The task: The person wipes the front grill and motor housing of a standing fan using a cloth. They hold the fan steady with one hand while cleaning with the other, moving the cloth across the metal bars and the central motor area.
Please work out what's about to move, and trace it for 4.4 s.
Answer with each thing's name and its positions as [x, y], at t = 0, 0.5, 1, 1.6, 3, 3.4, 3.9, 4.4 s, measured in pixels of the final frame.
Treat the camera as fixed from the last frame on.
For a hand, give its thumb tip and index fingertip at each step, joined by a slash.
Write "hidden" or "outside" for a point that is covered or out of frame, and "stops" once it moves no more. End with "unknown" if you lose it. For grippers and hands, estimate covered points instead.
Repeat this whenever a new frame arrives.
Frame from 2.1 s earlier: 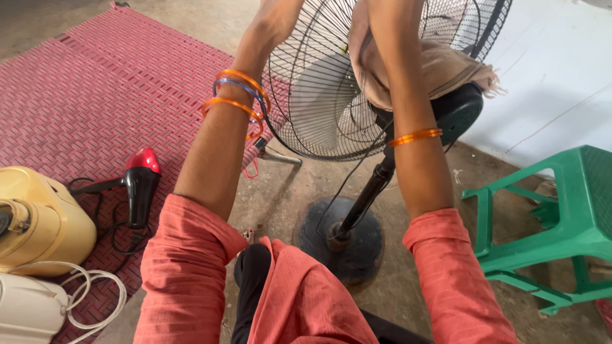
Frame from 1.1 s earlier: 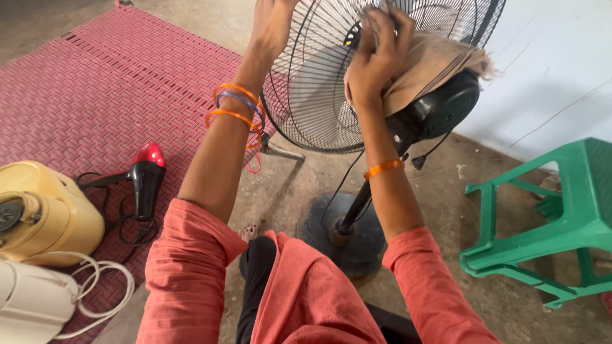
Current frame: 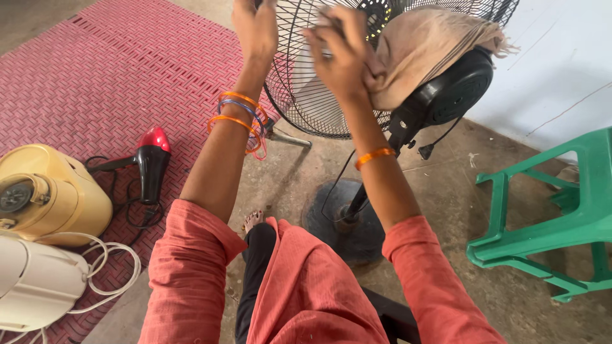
beige fringed cloth: [421, 50] [405, 54] [422, 58] [421, 57] [419, 55] [372, 65] [392, 66] [412, 49]
right hand: [306, 31]/[314, 29] [285, 34]/[281, 21] [336, 52]/[334, 44] [331, 63]/[333, 52] [309, 62]/[303, 55] [248, 75]/[248, 64] [269, 79]/[267, 66] [320, 76]/[319, 76]

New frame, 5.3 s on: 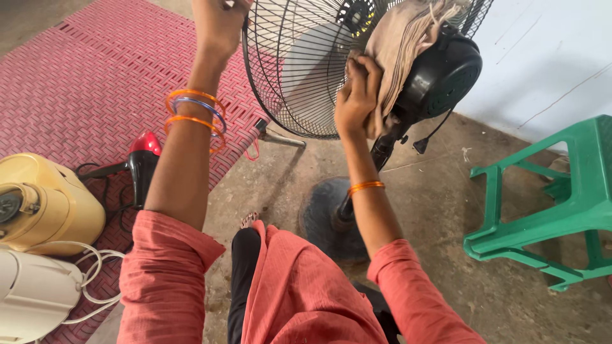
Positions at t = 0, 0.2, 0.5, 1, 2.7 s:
beige fringed cloth: [400, 53] [397, 49] [387, 61] [384, 79] [325, 136]
left hand: outside outside/[251, 5] outside/[251, 2] outside/[251, 0] [250, 6]/[242, 18]
right hand: [352, 73]/[348, 62] [346, 66]/[346, 62] [327, 95]/[327, 95] [325, 85]/[322, 84] [238, 100]/[237, 94]

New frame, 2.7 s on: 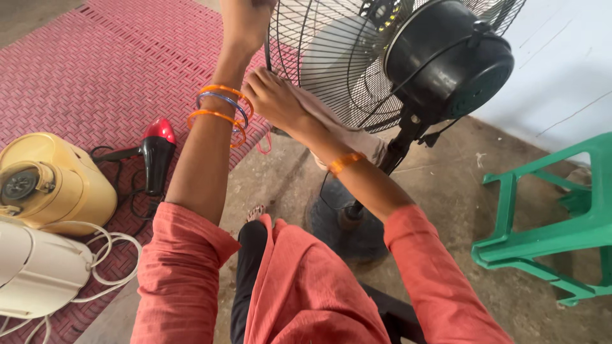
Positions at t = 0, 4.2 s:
beige fringed cloth: [339, 134] [384, 89]
left hand: outside/[261, 7] [369, 110]/[366, 48]

